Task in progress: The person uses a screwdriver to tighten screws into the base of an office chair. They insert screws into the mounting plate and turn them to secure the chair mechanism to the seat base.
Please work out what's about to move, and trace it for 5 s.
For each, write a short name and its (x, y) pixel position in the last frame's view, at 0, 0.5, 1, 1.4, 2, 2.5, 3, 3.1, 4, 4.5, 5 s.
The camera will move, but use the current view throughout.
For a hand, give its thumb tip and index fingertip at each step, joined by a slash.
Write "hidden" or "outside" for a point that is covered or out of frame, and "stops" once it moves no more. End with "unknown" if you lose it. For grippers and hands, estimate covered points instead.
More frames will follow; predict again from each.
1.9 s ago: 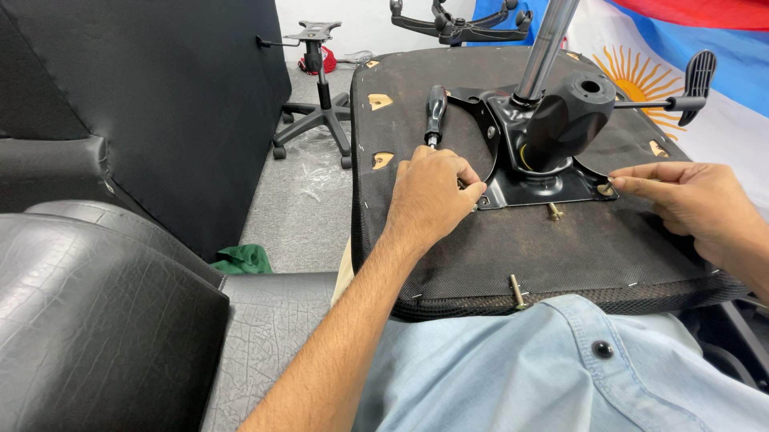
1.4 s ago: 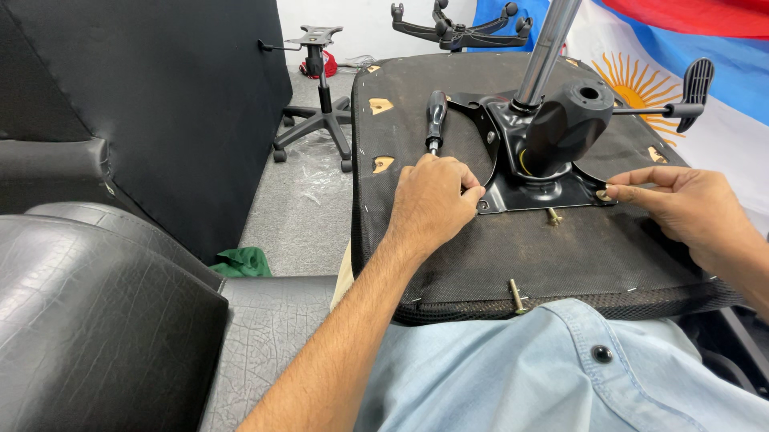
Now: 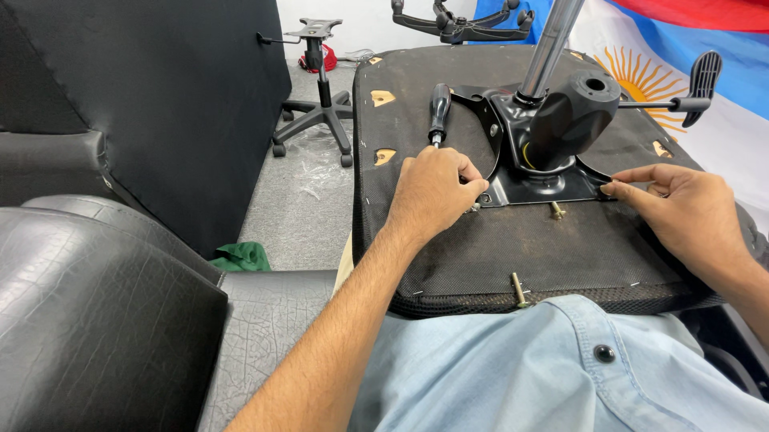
brass-colored screw: (608, 188) (614, 183) hidden hidden hidden hidden (635, 184) (632, 183) (596, 189) (623, 182) (618, 186)
left hand: (484, 185)/(473, 192) (485, 183)/(476, 190) (614, 195)/(611, 193) (612, 191)/(607, 186) (621, 196)/(614, 191) (621, 201)/(610, 191) (628, 186)/(616, 187) (625, 185)/(613, 185) (589, 190)/(587, 186) (492, 213)/(472, 180) (496, 206)/(481, 182)
right hand: (615, 192)/(619, 184) (616, 192)/(617, 183) (626, 189)/(631, 176) (628, 191)/(628, 177) (637, 197)/(635, 177) (637, 201)/(628, 189) (647, 195)/(634, 179) (650, 197)/(633, 182) (609, 194)/(600, 204) (645, 177)/(664, 188) (633, 178)/(660, 188)

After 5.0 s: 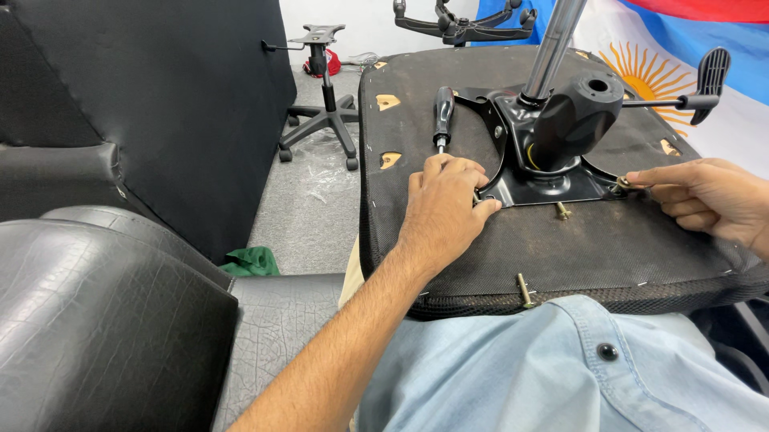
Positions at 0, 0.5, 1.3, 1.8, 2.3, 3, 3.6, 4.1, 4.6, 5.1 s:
left hand: (497, 207)/(481, 183) (498, 207)/(484, 182) (488, 207)/(487, 189) (488, 206)/(487, 189) (486, 205)/(484, 179) (488, 206)/(475, 160) (591, 194)/(587, 191) (614, 198)/(611, 195) (623, 192)/(616, 189) (608, 199)/(605, 184)
right hand: (634, 175)/(662, 185) (633, 176)/(655, 188) (630, 179)/(634, 190) (630, 187)/(621, 180) (627, 191)/(621, 179) (617, 192)/(625, 175) (617, 191)/(621, 171) (636, 188)/(638, 168) (640, 190)/(641, 181) (645, 186)/(642, 181)

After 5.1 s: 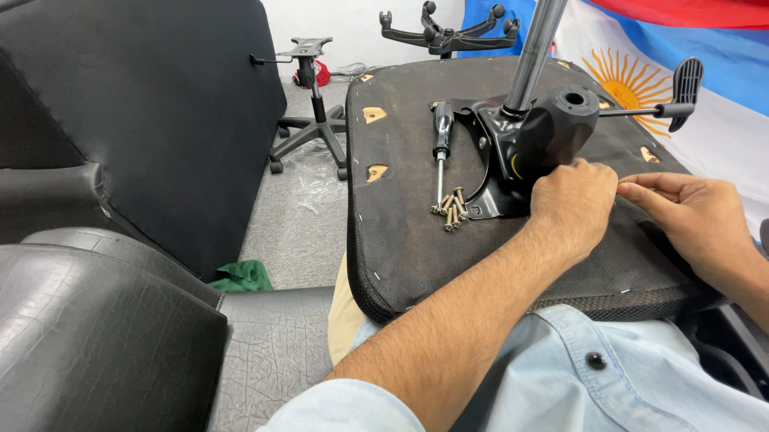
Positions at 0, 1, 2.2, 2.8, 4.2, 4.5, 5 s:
brass-colored screw: hidden (635, 175) (601, 196) (594, 201) (586, 199) (547, 190) hidden
left hand: (595, 205)/(591, 191) (619, 176)/(618, 179) (596, 178)/(604, 165) (595, 191)/(608, 186) (579, 208)/(588, 191) (558, 194)/(549, 183) (484, 166)/(483, 164)
right hand: (630, 192)/(628, 186) (662, 176)/(647, 178) (613, 202)/(602, 204) (598, 210)/(594, 216) (600, 203)/(590, 217) (643, 159)/(649, 203) (619, 177)/(652, 220)

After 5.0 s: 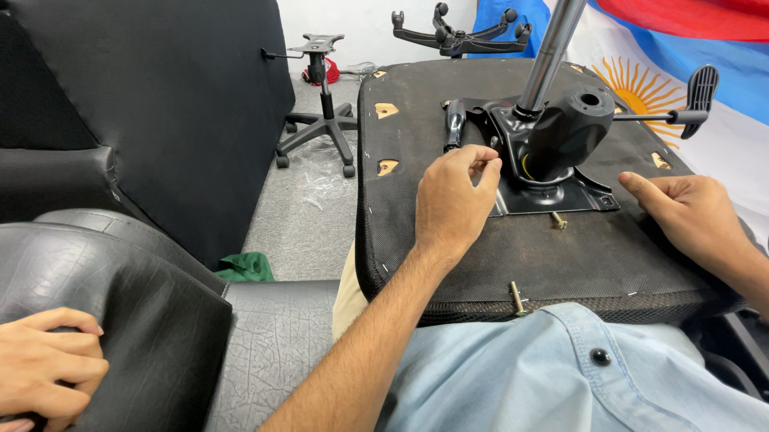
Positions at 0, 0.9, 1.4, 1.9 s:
right hand: (628, 180)/(660, 225) (624, 187)/(641, 220) (624, 187)/(635, 207) (624, 187)/(636, 209)

